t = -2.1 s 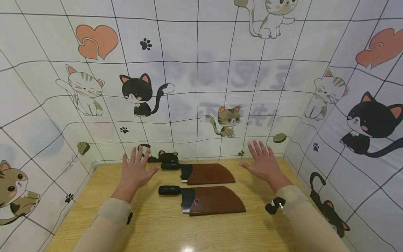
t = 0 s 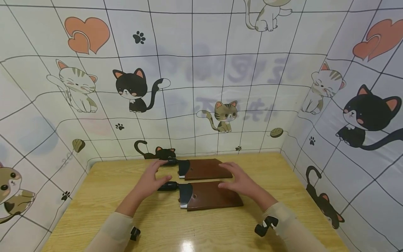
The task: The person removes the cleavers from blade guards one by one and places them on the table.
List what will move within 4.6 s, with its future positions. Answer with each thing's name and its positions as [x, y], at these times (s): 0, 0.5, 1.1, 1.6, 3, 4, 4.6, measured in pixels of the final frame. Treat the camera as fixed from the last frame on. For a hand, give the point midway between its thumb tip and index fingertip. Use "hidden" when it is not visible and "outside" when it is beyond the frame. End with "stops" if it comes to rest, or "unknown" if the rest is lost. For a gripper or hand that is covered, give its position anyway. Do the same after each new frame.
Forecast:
left hand: [172, 169] [175, 174] [179, 181] [179, 183] [179, 185] [179, 183] [175, 182]
right hand: [221, 175] [220, 177] [211, 189] [208, 194] [204, 194] [205, 192] [212, 190]

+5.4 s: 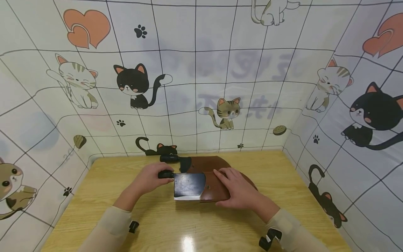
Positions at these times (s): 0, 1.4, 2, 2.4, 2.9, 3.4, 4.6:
black-handled cleaver: [185, 185] [177, 189] [173, 190] [169, 190] [166, 190] [163, 191] [162, 193]
brown leather blade guard: [223, 188] [226, 191] [228, 192] [230, 191] [233, 191] stops
left hand: [176, 177] [165, 180] [161, 182] [157, 183] [153, 182] [151, 184] [150, 188]
right hand: [217, 187] [221, 191] [223, 192] [226, 190] [230, 191] stops

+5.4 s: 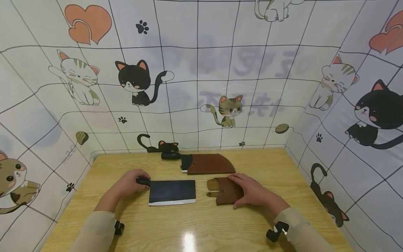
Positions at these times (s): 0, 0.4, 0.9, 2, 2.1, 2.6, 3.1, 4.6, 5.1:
brown leather blade guard: [210, 164] [210, 164] [210, 164] [210, 164] [210, 164] [202, 164] [200, 164] [210, 161] [211, 161]
left hand: [151, 184] [152, 184] [160, 175] [177, 158] [178, 157] [182, 157] [183, 156] [183, 153] [183, 152]
right hand: [232, 192] [232, 190] [228, 182] [207, 165] [206, 164] [200, 164] [196, 165] [197, 162] [198, 161]

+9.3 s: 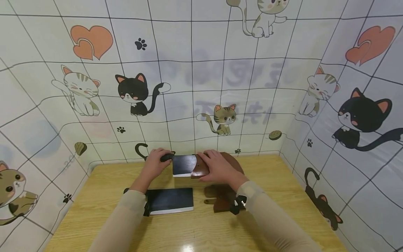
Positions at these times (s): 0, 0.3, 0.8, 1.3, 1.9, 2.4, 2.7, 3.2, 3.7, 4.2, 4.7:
black-handled cleaver: [183, 165] [183, 165] [182, 165] [179, 165] [177, 165] [175, 165] [173, 165] [171, 165] [169, 165] [166, 166] [164, 167]
brown leather blade guard: [210, 167] [210, 167] [210, 167] [215, 166] [218, 166] [221, 165] [222, 165] [224, 164] [227, 164] stops
left hand: [175, 157] [174, 158] [174, 157] [169, 158] [166, 159] [164, 158] [163, 158] [161, 159] [157, 159] [155, 161] [153, 161]
right hand: [201, 167] [201, 167] [201, 167] [207, 166] [210, 167] [212, 166] [213, 165] [215, 164] [218, 164] stops

